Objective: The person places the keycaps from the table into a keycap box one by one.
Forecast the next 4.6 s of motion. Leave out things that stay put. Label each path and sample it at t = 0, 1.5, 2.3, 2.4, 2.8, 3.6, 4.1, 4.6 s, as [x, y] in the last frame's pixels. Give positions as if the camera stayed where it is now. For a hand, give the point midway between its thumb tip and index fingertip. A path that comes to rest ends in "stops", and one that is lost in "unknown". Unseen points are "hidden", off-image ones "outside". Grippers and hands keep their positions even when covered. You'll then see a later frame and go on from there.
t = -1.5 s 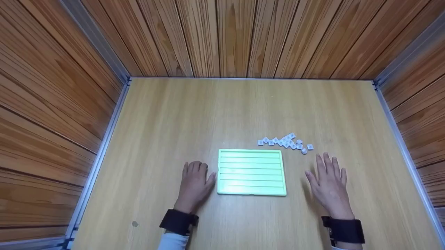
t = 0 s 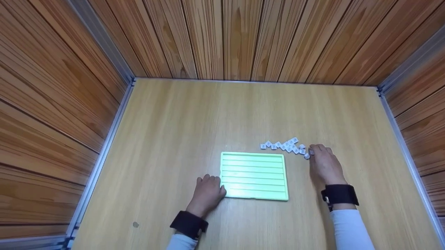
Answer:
small white keycap: [311, 151] [294, 153] [269, 155] [266, 156] [258, 157] [243, 158] [236, 160] [230, 157]
right hand: [315, 152] [298, 155] [271, 155] [268, 156] [260, 158] [245, 159] [237, 161] [231, 158]

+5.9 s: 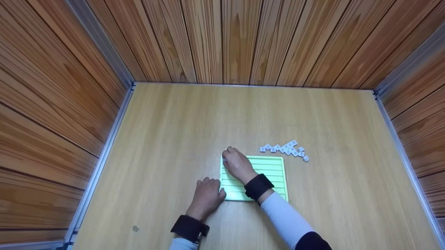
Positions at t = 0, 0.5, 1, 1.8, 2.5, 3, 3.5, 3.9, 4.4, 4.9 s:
right hand: [228, 161] [230, 159] [245, 156] [269, 157] [298, 156] [309, 158] [309, 158] [310, 158] [307, 157] [306, 156]

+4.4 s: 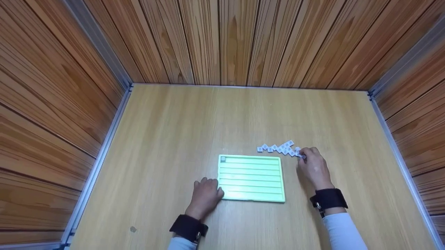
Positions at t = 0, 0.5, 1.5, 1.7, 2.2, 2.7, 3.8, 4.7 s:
small white keycap: [303, 156] [303, 155] [292, 156] [289, 155] [280, 154] [263, 154] [236, 159] [227, 160]
right hand: [304, 157] [303, 155] [294, 156] [290, 155] [280, 155] [264, 155] [236, 159] [231, 160]

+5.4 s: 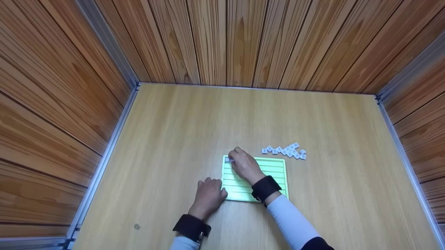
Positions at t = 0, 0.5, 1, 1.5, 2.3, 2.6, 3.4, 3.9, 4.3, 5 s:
right hand: [235, 161] [240, 159] [253, 159] [266, 158] [286, 155] [294, 153] [302, 150] [303, 150] [304, 151] [302, 149]

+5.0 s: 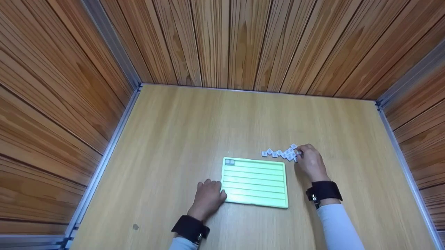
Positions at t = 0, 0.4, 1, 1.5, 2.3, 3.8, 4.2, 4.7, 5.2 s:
small white keycap: [299, 153] [295, 152] [285, 154] [277, 151] [263, 155] [238, 161] stops
right hand: [301, 153] [296, 153] [286, 153] [277, 152] [262, 156] [241, 163] stops

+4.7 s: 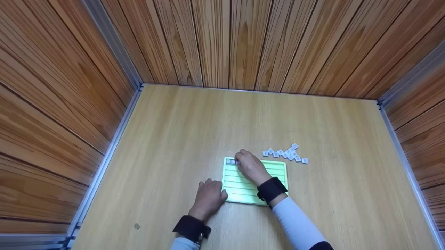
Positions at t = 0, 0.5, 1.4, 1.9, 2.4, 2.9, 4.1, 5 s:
right hand: [241, 163] [240, 164] [243, 160] [259, 157] [281, 157] [295, 158] [305, 161] [309, 159]

